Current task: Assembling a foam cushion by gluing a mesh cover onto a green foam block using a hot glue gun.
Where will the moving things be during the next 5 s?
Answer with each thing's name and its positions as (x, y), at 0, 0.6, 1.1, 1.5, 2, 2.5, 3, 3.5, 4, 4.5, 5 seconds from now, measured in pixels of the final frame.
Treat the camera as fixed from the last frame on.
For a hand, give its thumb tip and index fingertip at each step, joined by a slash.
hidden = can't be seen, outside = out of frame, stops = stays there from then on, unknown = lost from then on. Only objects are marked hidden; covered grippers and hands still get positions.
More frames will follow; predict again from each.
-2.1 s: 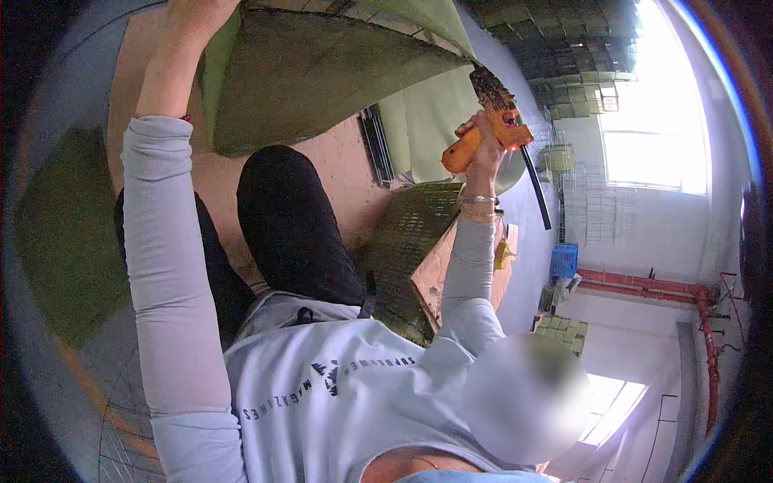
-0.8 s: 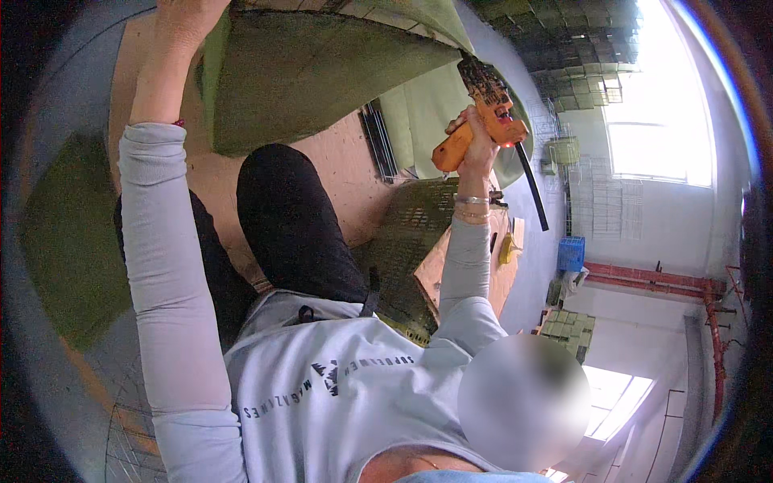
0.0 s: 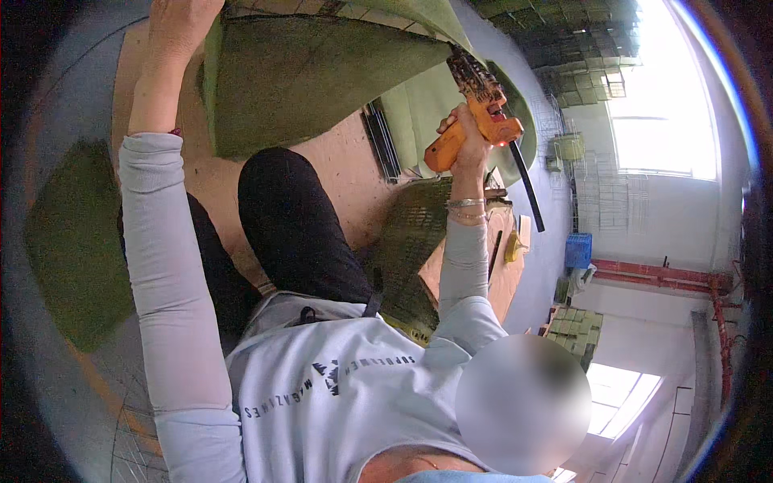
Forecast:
orange hot glue gun: (483, 109) (477, 107) (472, 104) (476, 104) (466, 103) (456, 105) (450, 103) (446, 105) (445, 104) (420, 102) (398, 98)
green fabric-covered box: (313, 52) (321, 48) (322, 46) (318, 49) (318, 48) (323, 50) (324, 47) (325, 47) (326, 45) stops
right hand: (462, 107)/(461, 108) (455, 111)/(454, 109) (450, 109)/(447, 110) (455, 109)/(455, 107) (446, 111)/(447, 109) (434, 113)/(435, 111) (431, 111)/(430, 106) (423, 113)/(422, 109) (425, 112)/(423, 107) (399, 114)/(396, 107) (377, 112)/(376, 104)

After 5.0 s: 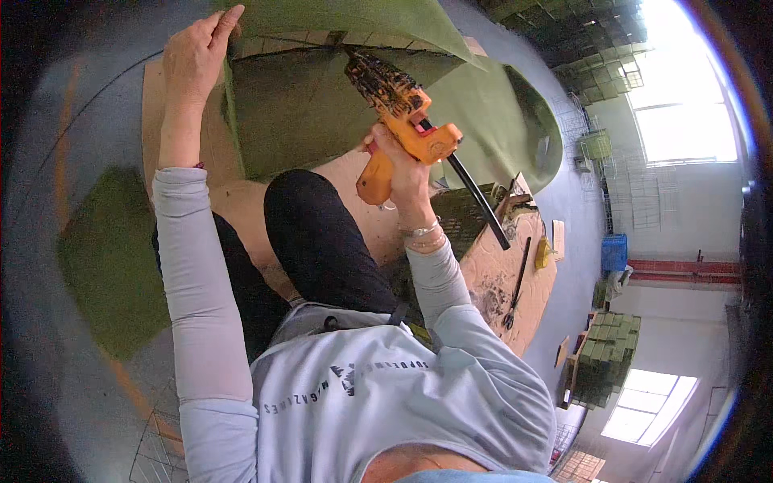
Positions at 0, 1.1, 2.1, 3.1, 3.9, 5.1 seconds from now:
orange hot glue gun: (400, 112) (357, 114) (323, 122) (449, 116) (483, 160) (482, 119)
green fabric-covered box: (329, 64) (330, 61) (331, 57) (331, 44) (335, 43) (334, 36)
left hand: (232, 18)/(230, 16) (236, 11)/(228, 20) (241, 12)/(229, 24) (233, 15)/(223, 27) (215, 32)/(217, 33) (192, 78)/(224, 50)
right hand: (380, 128)/(380, 120) (332, 137)/(334, 127) (299, 146)/(299, 141) (429, 118)/(432, 114) (470, 163)/(468, 158) (503, 123)/(473, 111)

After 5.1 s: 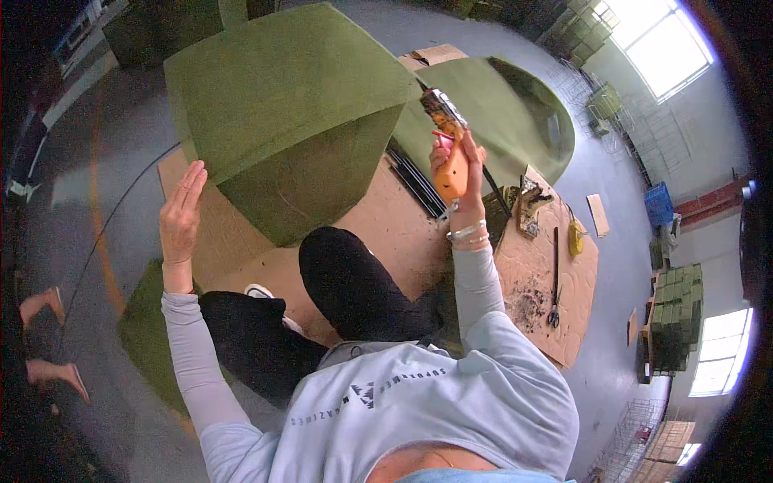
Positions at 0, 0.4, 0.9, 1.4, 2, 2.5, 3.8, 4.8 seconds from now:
orange hot glue gun: (449, 139) (426, 135) (366, 164) (308, 195) (276, 211) (384, 177) (418, 141) (429, 115)
green fabric-covered box: (287, 121) (288, 121) (288, 124) (288, 124) (288, 124) (288, 124) (292, 119) (215, 151)
left hand: (191, 194)/(204, 168) (196, 191)/(206, 167) (195, 192)/(204, 167) (200, 188)/(206, 165) (189, 181)/(183, 148) (195, 140)/(201, 132) (196, 51)/(190, 52) (105, 224)/(98, 228)
right hand: (470, 134)/(439, 134) (447, 134)/(416, 131) (380, 161)/(354, 169) (317, 189)/(296, 203) (279, 210)/(268, 220) (387, 181)/(369, 180) (419, 159)/(393, 147) (429, 123)/(415, 120)

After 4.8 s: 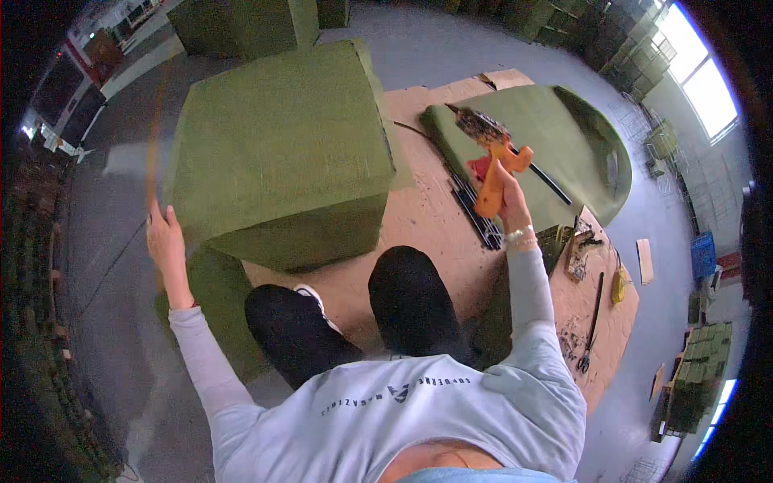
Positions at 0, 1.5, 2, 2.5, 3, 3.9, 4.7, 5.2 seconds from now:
orange hot glue gun: (496, 150) (491, 205) (338, 264) (313, 266) (318, 267) (327, 258) (334, 253) (333, 250)
green fabric-covered box: (286, 157) (318, 163) (302, 160) (295, 166) stops
left hand: (167, 208)/(158, 209) (246, 222)/(248, 206) (234, 204)/(239, 196) stops
right hand: (496, 159)/(482, 153) (483, 224)/(473, 209) (343, 295)/(346, 264) (311, 292)/(314, 268) (312, 291)/(320, 275) (315, 283)/(323, 266) (323, 279)/(328, 262) (319, 278)/(326, 257)

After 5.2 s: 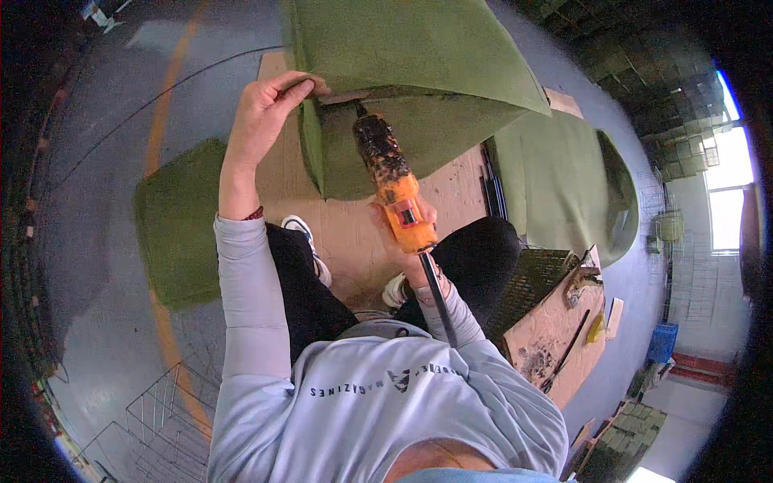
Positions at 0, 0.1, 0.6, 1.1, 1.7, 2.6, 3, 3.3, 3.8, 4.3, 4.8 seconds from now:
orange hot glue gun: (396, 185) (404, 183) (420, 183) (436, 180) (450, 178) (466, 176) (434, 179) (445, 175) (468, 174) (483, 173) (424, 181)
left hand: (312, 85)/(322, 85) (313, 84)/(323, 83) (311, 83)/(321, 85) (311, 82)/(322, 84) (309, 82)/(320, 84) (307, 81)/(319, 82) (307, 82)/(320, 82) (304, 81)/(319, 83) (305, 78)/(317, 82) (301, 71)/(315, 77) (301, 72)/(314, 79)
right hand: (367, 209)/(385, 189) (376, 206)/(391, 193) (394, 200)/(402, 198) (404, 198)/(417, 195) (422, 191)/(428, 189) (430, 190)/(436, 185) (400, 199)/(412, 195) (417, 192)/(423, 187) (433, 191)/(440, 183) (455, 182)/(454, 191) (393, 202)/(406, 196)

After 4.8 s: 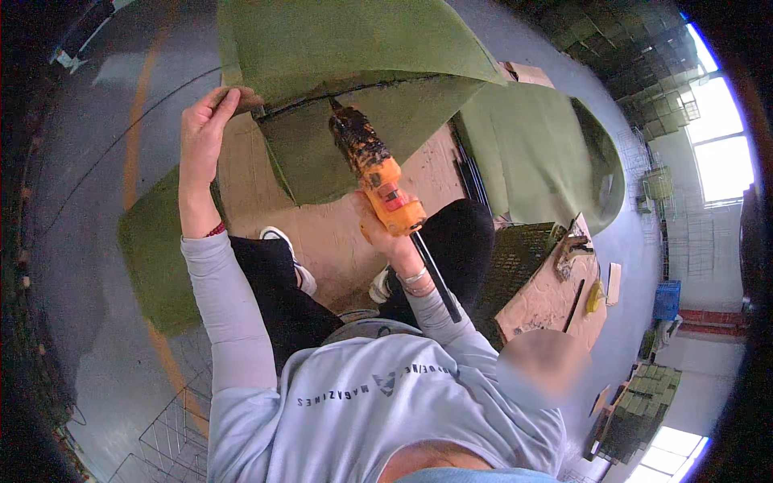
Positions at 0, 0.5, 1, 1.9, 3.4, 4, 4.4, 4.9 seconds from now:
orange hot glue gun: (378, 174) (410, 164) (447, 153) (456, 148) (494, 134) (528, 130) (541, 123) (544, 123)
green fabric-covered box: (349, 80) (350, 79) (352, 81) (354, 81) (351, 84) (353, 91) (345, 121) (337, 137)
left hand: (236, 90)/(251, 94) (236, 90)/(251, 93) (234, 92)/(249, 93) (232, 91)/(244, 91) (231, 88)/(244, 88) (231, 72)/(240, 73) (231, 56)/(242, 76) (235, 61)/(247, 75)
right hand: (351, 200)/(362, 192) (384, 183)/(390, 174) (417, 169)/(422, 160) (427, 165)/(432, 155) (476, 143)/(470, 144) (508, 135)/(509, 135) (523, 125)/(522, 126) (526, 125)/(527, 125)

